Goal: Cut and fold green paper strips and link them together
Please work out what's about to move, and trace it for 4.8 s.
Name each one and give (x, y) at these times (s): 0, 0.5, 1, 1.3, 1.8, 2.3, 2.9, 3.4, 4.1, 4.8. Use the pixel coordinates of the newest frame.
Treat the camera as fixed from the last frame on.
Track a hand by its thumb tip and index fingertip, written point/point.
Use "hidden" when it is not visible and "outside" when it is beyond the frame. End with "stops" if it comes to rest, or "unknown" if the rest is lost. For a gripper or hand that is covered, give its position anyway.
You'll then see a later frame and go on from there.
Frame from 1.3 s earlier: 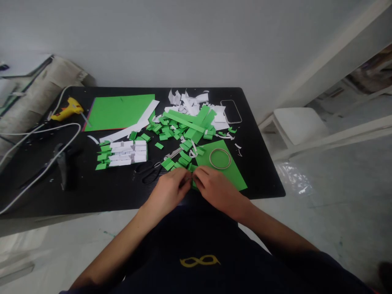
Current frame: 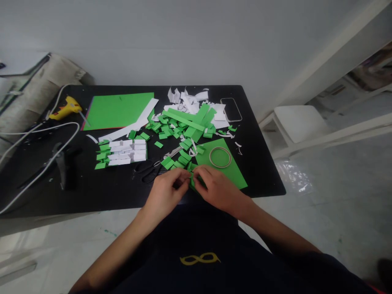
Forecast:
folded green paper piece: (194, 181) (194, 181) (192, 181) (192, 181) (194, 184) (194, 186) (200, 195) (200, 202) (197, 203) (196, 205)
left hand: (187, 180)/(190, 179) (185, 181)/(189, 183) (185, 179)/(189, 179) (185, 179)/(189, 178) (184, 180)/(191, 180) (185, 181)/(190, 180) (188, 183)/(191, 184) (190, 187)/(193, 187) (191, 187)/(195, 189) (188, 190)/(194, 192)
right hand: (195, 179)/(193, 182) (195, 180)/(193, 181) (194, 177)/(191, 180) (193, 177)/(190, 181) (193, 179)/(192, 182) (193, 179)/(193, 183) (192, 183)/(192, 182) (192, 183)/(194, 183) (192, 184)/(195, 183) (191, 187)/(193, 185)

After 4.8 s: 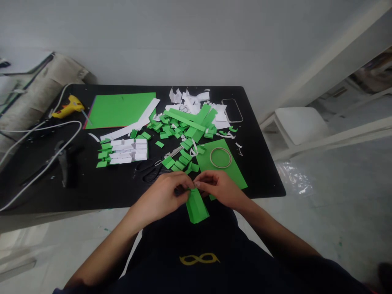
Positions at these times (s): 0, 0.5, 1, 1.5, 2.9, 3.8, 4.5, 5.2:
left hand: (188, 190)/(194, 192) (192, 188)/(193, 192) (192, 188)/(193, 193) (190, 185)/(194, 188) (192, 186)/(193, 187) (193, 194)/(193, 193) (193, 191)/(194, 190) (196, 198)/(196, 194)
right hand: (191, 186)/(194, 185) (190, 187)/(194, 184) (191, 187)/(195, 185) (194, 183)/(195, 184) (200, 190)/(194, 196) (202, 191)/(197, 196) (203, 191)/(197, 194) (197, 199)/(196, 203)

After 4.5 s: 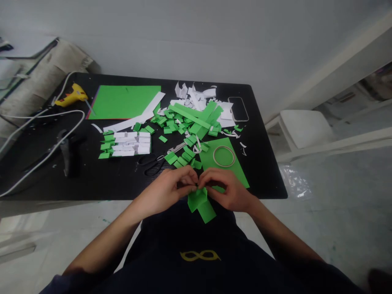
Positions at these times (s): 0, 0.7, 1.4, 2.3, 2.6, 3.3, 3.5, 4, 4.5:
right hand: (205, 188)/(200, 191) (200, 196)/(198, 200) (201, 190)/(197, 183) (200, 186)/(196, 183) (200, 187)/(196, 183) (195, 185)/(194, 185) (195, 191)/(196, 186) (199, 188)/(197, 187) (199, 189)/(196, 188)

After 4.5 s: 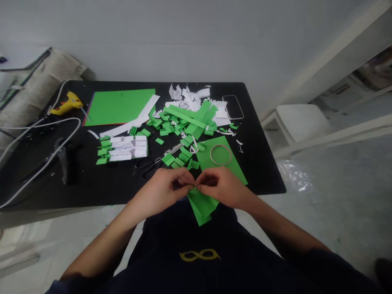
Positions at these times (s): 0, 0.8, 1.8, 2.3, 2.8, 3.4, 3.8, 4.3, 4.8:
folded green paper piece: (202, 205) (201, 207) (201, 207) (198, 200) (196, 198) (195, 189) (195, 181) (195, 178) (195, 177)
left hand: (190, 186)/(194, 188) (189, 191)/(191, 196) (184, 204)/(198, 199) (187, 195)/(187, 195) (190, 197)/(189, 195) (193, 189)/(187, 187) (192, 180)/(184, 179) (192, 175)/(185, 176) (191, 173)/(186, 171)
right hand: (197, 188)/(194, 188) (197, 194)/(194, 187) (201, 193)/(196, 194) (206, 194)/(197, 193) (196, 200)/(200, 193) (199, 204)/(194, 190) (197, 187)/(197, 173) (193, 182)/(194, 172) (193, 182)/(196, 172)

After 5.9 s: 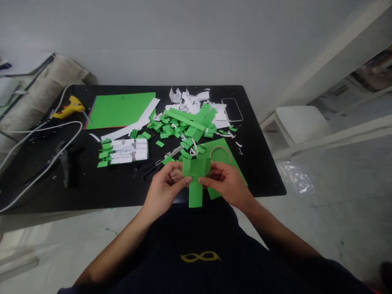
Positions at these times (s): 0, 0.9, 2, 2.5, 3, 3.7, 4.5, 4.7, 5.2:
folded green paper piece: (196, 177) (195, 179) (186, 176) (195, 178) (196, 177) (195, 180) stops
left hand: (192, 177)/(188, 169) (180, 173)/(184, 171) (187, 173)/(178, 183) (191, 177)/(189, 183) (185, 174)/(185, 175) (190, 178)/(189, 175) (193, 180)/(188, 173) (194, 181)/(187, 174) (191, 177)/(186, 178)
right hand: (196, 182)/(199, 172) (194, 178)/(198, 180) (202, 174)/(203, 176) (190, 180)/(208, 186) (191, 177)/(208, 184) (196, 178)/(197, 171) (195, 182)/(197, 170) (196, 180)/(198, 169) (194, 186)/(195, 174)

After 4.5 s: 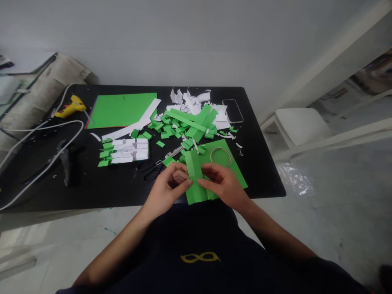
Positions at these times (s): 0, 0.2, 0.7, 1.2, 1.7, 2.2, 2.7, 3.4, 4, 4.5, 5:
folded green paper piece: (197, 180) (196, 181) (195, 181) (192, 177) (188, 174) (191, 178) (192, 178) (194, 181) (195, 183) (194, 173) (194, 175)
left hand: (194, 180)/(189, 173) (195, 181)/(188, 174) (191, 178)/(187, 178) (188, 174)/(185, 172) (180, 167)/(176, 167) (184, 170)/(177, 169) (187, 172)/(180, 170) (190, 176)/(185, 171) (190, 177)/(185, 172) (195, 178)/(182, 168) (188, 176)/(177, 160)
right hand: (196, 182)/(197, 170) (197, 180)/(199, 170) (194, 186)/(195, 174) (196, 186)/(192, 174) (195, 188)/(193, 177) (192, 182)/(195, 184) (193, 178)/(193, 180) (191, 185)/(195, 184) (192, 184)/(196, 178) (198, 174)/(199, 166) (196, 174)/(196, 171)

